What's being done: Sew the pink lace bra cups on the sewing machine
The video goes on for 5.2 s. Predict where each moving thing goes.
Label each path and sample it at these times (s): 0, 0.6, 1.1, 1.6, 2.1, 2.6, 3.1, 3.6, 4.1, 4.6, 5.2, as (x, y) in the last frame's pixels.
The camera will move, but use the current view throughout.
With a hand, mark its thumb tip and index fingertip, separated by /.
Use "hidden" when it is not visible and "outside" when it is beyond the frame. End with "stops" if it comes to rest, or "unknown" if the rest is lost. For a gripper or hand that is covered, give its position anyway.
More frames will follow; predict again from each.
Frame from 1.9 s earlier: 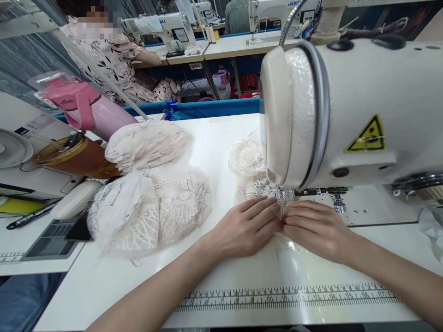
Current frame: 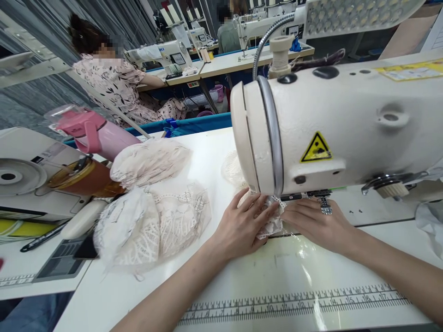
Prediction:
pale pink lace bra cup: (267, 208) (254, 198) (253, 191) (251, 190) (251, 187) (250, 188) (249, 184) (250, 183) (253, 183) (244, 188) (244, 188)
pale pink lace bra cup: (153, 226) (153, 226) (153, 226) (153, 226) (153, 226) (153, 226) (153, 226) (153, 226) (153, 226) (153, 226) (149, 245)
left hand: (268, 229)/(279, 205) (269, 226)/(277, 218) (265, 217)/(269, 214) (268, 222)/(276, 206) (271, 223)/(278, 206) (272, 221)/(278, 206) (270, 218)/(275, 203) (268, 218)/(272, 202) (270, 220)/(272, 198) (242, 224)/(248, 203) (127, 264)/(136, 263)
right hand: (292, 213)/(289, 218) (287, 218)/(279, 221) (285, 217)/(273, 216) (289, 210)/(276, 210) (295, 205)/(279, 201) (293, 206)/(282, 200) (286, 214)/(277, 202) (280, 218)/(276, 202) (293, 211)/(287, 201) unknown

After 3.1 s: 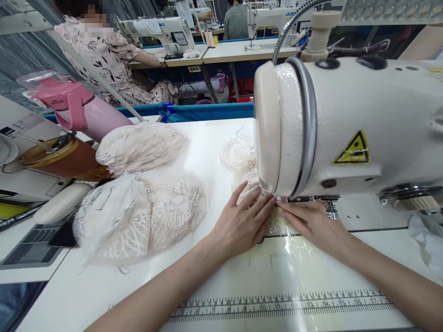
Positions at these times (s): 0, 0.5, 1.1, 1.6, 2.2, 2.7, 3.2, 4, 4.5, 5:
pale pink lace bra cup: (141, 215) (141, 215) (141, 215) (141, 215) (140, 242) (276, 249) (279, 242) (277, 235) (277, 232) (269, 220)
left hand: (269, 217)/(276, 203) (267, 217)/(272, 201) (269, 220)/(272, 198) (241, 221)/(249, 201) (116, 266)/(126, 263) (273, 217)/(276, 206) (275, 244)/(283, 209) (276, 235)/(281, 205) (278, 233)/(284, 209) (263, 267)/(271, 259)

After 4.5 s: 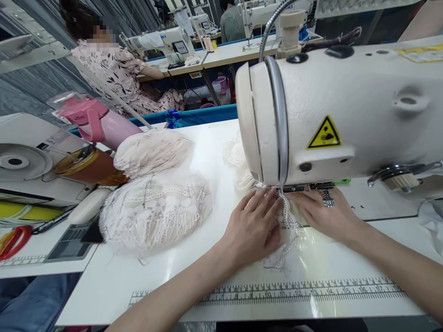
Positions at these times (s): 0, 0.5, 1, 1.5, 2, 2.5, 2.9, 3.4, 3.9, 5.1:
pale pink lace bra cup: (280, 225) (270, 213) (269, 207) (267, 201) (269, 202) (264, 198) (263, 194) (261, 192) (263, 195) (261, 187)
left hand: (279, 225)/(285, 202) (264, 255)/(272, 248) (279, 224)/(280, 230) (275, 230)/(283, 223) (278, 225)/(288, 214) (272, 224)/(278, 222) (260, 218)/(272, 212) (265, 216)/(275, 200) (273, 218)/(282, 200) (265, 212)/(275, 202)

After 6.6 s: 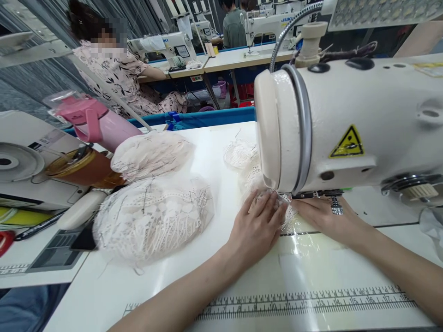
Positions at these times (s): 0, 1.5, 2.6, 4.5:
pale pink lace bra cup: (263, 192) (260, 186) (258, 188) (251, 185)
pale pink lace bra cup: (154, 219) (154, 219) (154, 219) (152, 229)
left hand: (280, 222)/(287, 205) (279, 219)/(281, 204) (279, 220)/(284, 205) (204, 243)/(214, 228)
right hand: (314, 205)/(293, 205) (305, 209)/(285, 208) (295, 211)/(287, 205) unknown

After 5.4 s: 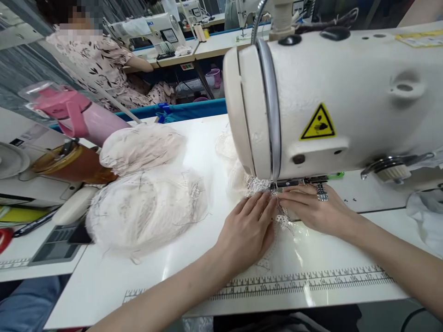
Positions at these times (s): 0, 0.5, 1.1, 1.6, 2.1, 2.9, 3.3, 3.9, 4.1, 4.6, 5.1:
pale pink lace bra cup: (269, 212) (267, 210) (269, 212) (269, 211) (268, 213) (268, 212) (269, 211) (261, 208) (261, 207) (264, 197) (259, 191)
left hand: (272, 223)/(278, 199) (267, 208)/(274, 193) (269, 207)/(276, 192) (269, 208)/(277, 192) (268, 209)/(277, 192) (268, 208)/(275, 192) (269, 207)/(276, 190) (242, 252)/(250, 247) (255, 259)/(257, 248) (262, 217)/(267, 209) (257, 205)/(265, 211)
right hand: (297, 199)/(282, 202) (297, 197)/(276, 196) (298, 195)/(280, 193) (301, 196)/(279, 196) (297, 197)/(278, 197) (294, 201)/(275, 198) (300, 197)/(278, 197) (300, 209)/(282, 212) (296, 214)/(281, 213) (289, 209)/(285, 214) (286, 205)/(274, 208)

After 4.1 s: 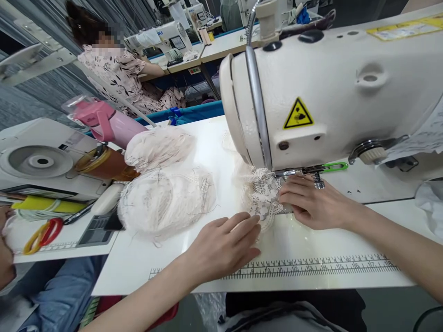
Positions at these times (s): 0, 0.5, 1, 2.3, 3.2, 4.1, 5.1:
pale pink lace bra cup: (263, 196) (266, 188) (262, 184) (266, 187) (261, 182) stops
left hand: (258, 243)/(260, 234) (264, 206)/(269, 199) (260, 196)/(268, 202) (274, 201)/(279, 184) (265, 196)/(270, 192) (271, 203)/(275, 186) (267, 197)/(278, 191)
right hand: (297, 204)/(283, 204) (290, 200)/(286, 204) (288, 196)/(276, 199) unknown

